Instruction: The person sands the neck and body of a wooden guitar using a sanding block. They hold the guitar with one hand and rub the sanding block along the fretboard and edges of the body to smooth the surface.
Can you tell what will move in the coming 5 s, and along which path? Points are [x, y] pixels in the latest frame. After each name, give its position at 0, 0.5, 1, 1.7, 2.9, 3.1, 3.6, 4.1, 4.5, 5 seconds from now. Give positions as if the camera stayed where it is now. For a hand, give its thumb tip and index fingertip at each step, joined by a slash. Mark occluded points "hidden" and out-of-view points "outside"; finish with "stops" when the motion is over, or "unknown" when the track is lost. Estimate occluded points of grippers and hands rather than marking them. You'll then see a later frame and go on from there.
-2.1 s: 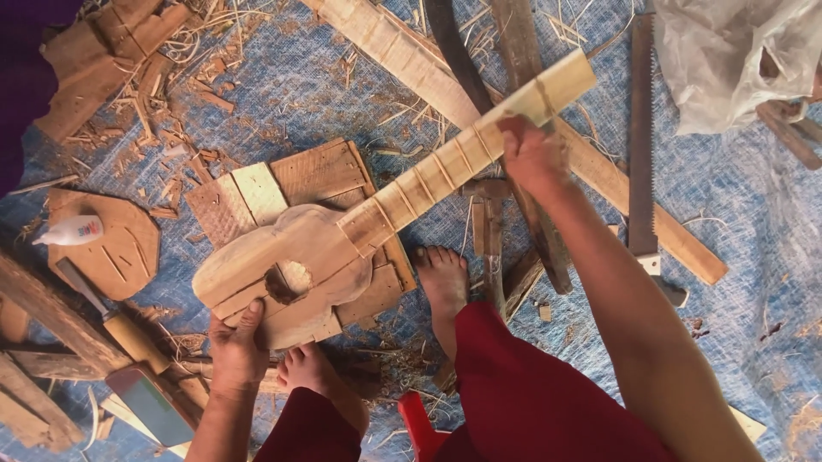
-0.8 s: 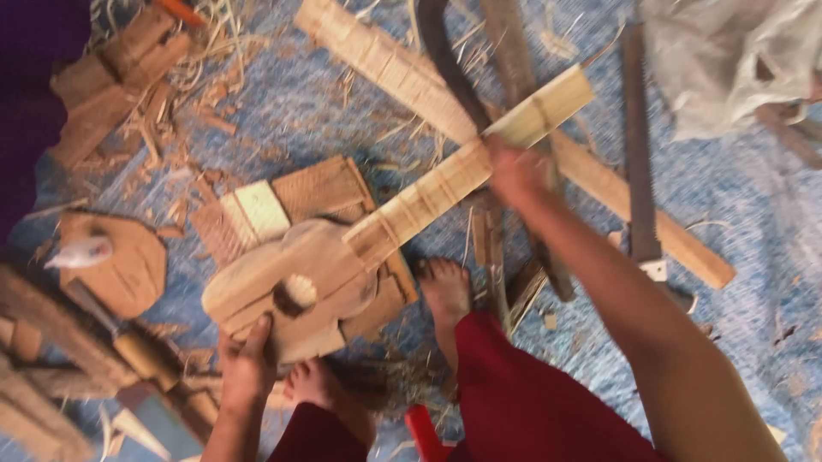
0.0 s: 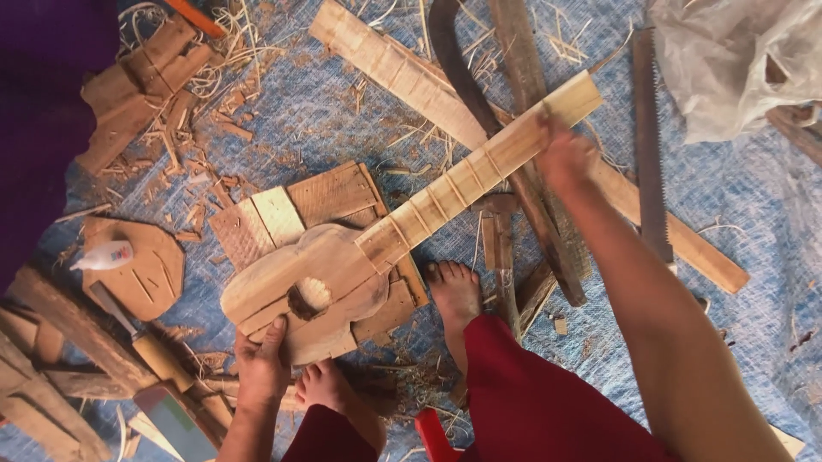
small wooden guitar: [384, 244] [383, 246] [333, 292] [335, 288] [334, 285] stops
small reddish-brown sanding block: [546, 121] [548, 173] [560, 150] [517, 155] [529, 163] [556, 134] [572, 130] [544, 175] [572, 159] [550, 168]
left hand: [281, 322]/[268, 302] [279, 321]/[267, 304] [220, 361]/[200, 339] [222, 353]/[198, 334] [222, 350]/[206, 331] [221, 347]/[207, 331] [222, 347]/[204, 325] [222, 346]/[206, 326] stops
right hand: [542, 129]/[537, 133] [541, 193]/[548, 175] [556, 165]/[560, 152] [525, 176]/[548, 156] [535, 159]/[541, 151] [553, 154]/[565, 142] [570, 158]/[582, 146] [534, 191]/[554, 174] [565, 164]/[576, 158] [561, 174]/[559, 161]

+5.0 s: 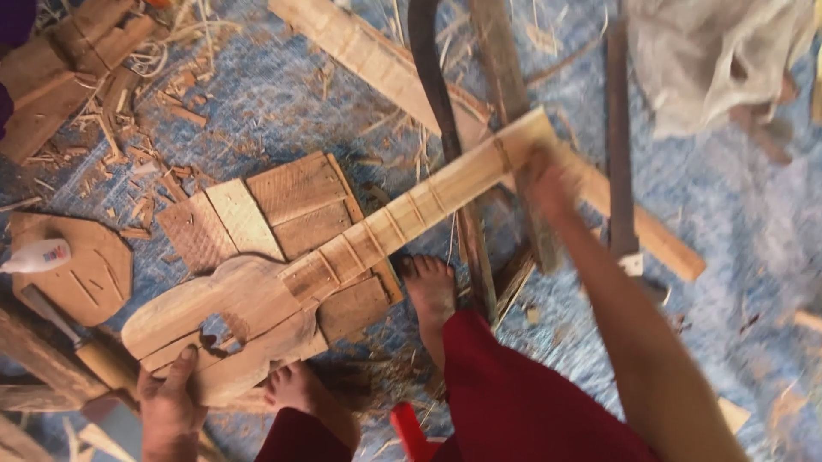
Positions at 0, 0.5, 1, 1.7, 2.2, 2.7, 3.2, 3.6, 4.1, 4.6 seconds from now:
small wooden guitar: [308, 278] [309, 280] [311, 276] [315, 277] [315, 281] [348, 254] [359, 255] [359, 255] [344, 249] [340, 259]
small reddish-brown sanding block: [529, 158] [521, 166] [522, 109] [510, 151] [518, 143] [524, 226] [480, 232] [470, 190] [393, 192] [378, 200]
left hand: [189, 351]/[171, 328] [192, 348]/[172, 323] [194, 347]/[176, 324] [194, 347]/[175, 322] [192, 346]/[174, 322] [215, 324]/[179, 309] outside/[258, 461] [197, 438]/[185, 391] [233, 288]/[210, 282] [227, 299]/[217, 293]
right hand: [540, 165]/[538, 151] [535, 162]/[541, 152] [517, 110]/[531, 120] [506, 152]/[522, 172] [516, 143]/[509, 143] [517, 237]/[530, 241] [483, 248]/[485, 238] [445, 213]/[460, 196] [377, 204]/[397, 203] [377, 213]/[381, 209]

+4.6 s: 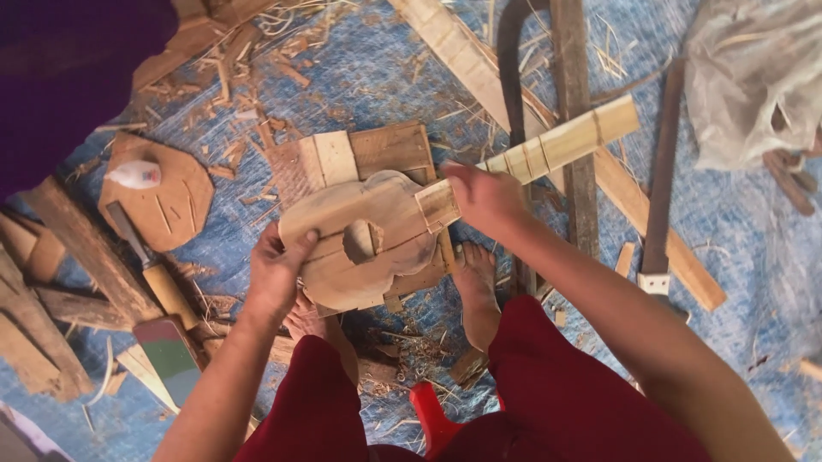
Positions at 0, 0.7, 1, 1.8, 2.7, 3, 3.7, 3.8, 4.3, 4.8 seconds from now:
small reddish-brown sanding block: [455, 173] [466, 179] [487, 165] [492, 162] [493, 190] [488, 172] [499, 172] [489, 146] [488, 160] [480, 158]
left hand: [323, 230]/[309, 226] [279, 220]/[283, 215] [294, 230]/[287, 215] [291, 233]/[287, 217] [319, 225]/[299, 221] stops
right hand: [453, 184]/[453, 183] [465, 181]/[460, 166] [482, 168]/[481, 180] [488, 163]/[487, 169] [488, 188]/[485, 186] [475, 181]/[480, 181] [488, 178]/[491, 176] [478, 156]/[483, 154] [483, 168]/[484, 164] [471, 165]/[479, 174]

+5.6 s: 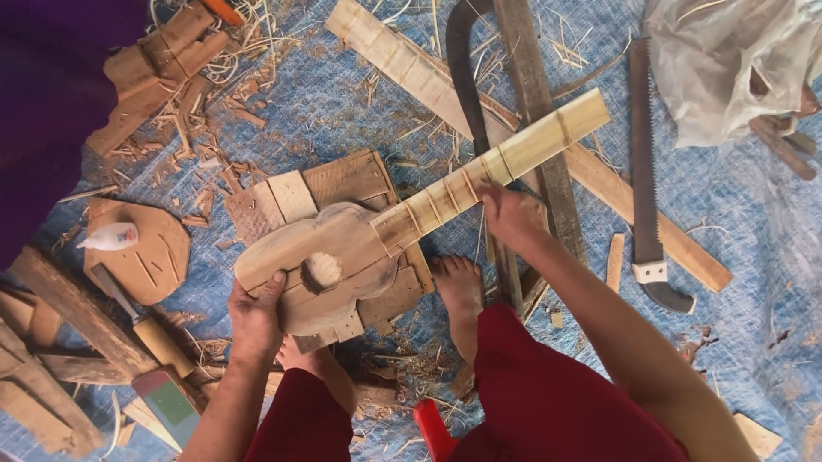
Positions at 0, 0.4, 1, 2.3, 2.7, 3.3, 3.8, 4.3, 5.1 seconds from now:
small reddish-brown sanding block: [487, 191] [486, 201] [469, 198] [503, 167] [478, 156] [472, 153] [501, 153] [507, 183] [484, 172]
left hand: [286, 268]/[269, 267] [283, 267]/[267, 266] [276, 277]/[264, 266] [277, 276]/[266, 261] [279, 276]/[263, 261] [277, 274]/[264, 261] [278, 274]/[263, 263] [277, 275]/[259, 261] [269, 276]/[258, 263]
right hand: [475, 194]/[476, 193] [474, 204]/[479, 196] [470, 201]/[462, 187] [494, 184]/[506, 176] [476, 155]/[471, 151] [470, 157]/[467, 155] [498, 153]/[493, 148] [501, 180]/[493, 172] [484, 191]/[476, 164]

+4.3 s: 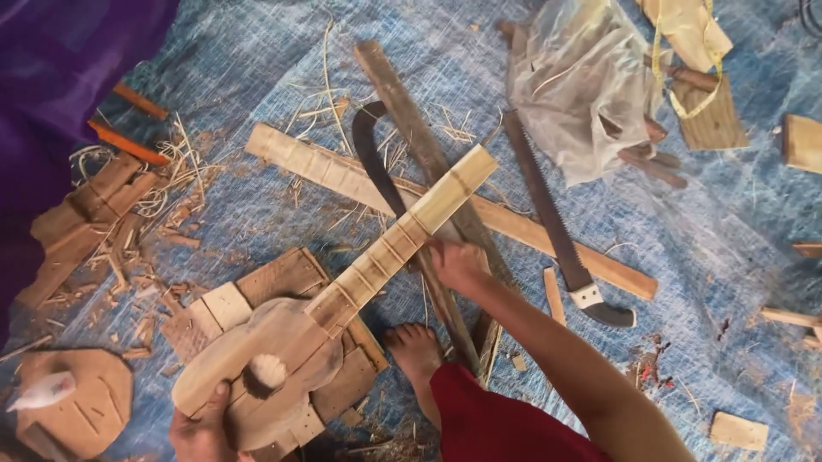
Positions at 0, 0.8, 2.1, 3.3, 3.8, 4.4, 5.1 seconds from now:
small reddish-brown sanding block: [435, 246] [414, 240] [431, 225] [443, 209] [386, 254] [392, 287] [356, 254]
right hand: [428, 245]/[422, 239] [418, 257]/[405, 236] [428, 227]/[426, 219] [439, 212]/[445, 210] [383, 266]/[387, 257] [384, 293]/[387, 285] [349, 267]/[359, 262]

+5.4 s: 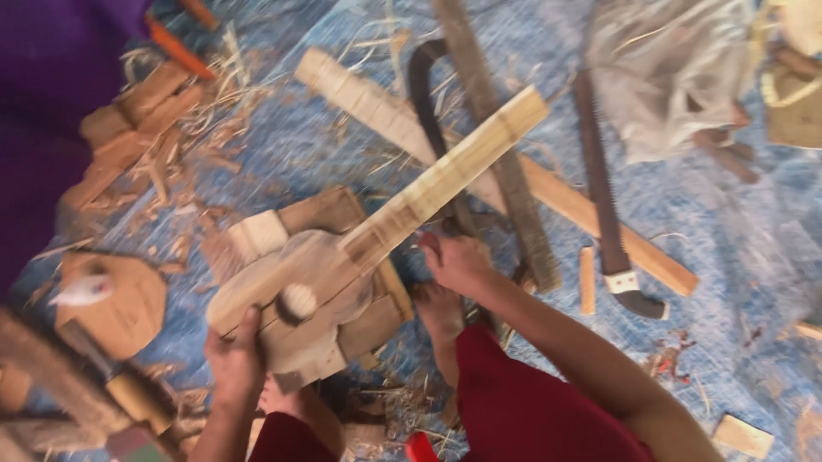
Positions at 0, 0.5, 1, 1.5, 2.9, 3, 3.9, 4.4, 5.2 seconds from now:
small reddish-brown sanding block: [428, 240] [433, 232] [405, 236] [404, 254] [376, 224] [390, 239] [384, 268] [376, 279] [351, 328]
left hand: [253, 306]/[245, 295] [253, 302]/[244, 291] [256, 297]/[244, 304] [259, 296]/[246, 304] [260, 298]/[247, 307] [262, 297]/[248, 306] [269, 296]/[257, 305] stops
right hand: [425, 242]/[417, 239] [423, 236]/[425, 237] [393, 244]/[404, 239] [390, 255]/[402, 259] [373, 234]/[380, 228] [381, 256]/[390, 248] [380, 272]/[394, 278] [366, 285]/[376, 283] [354, 328]/[358, 322]

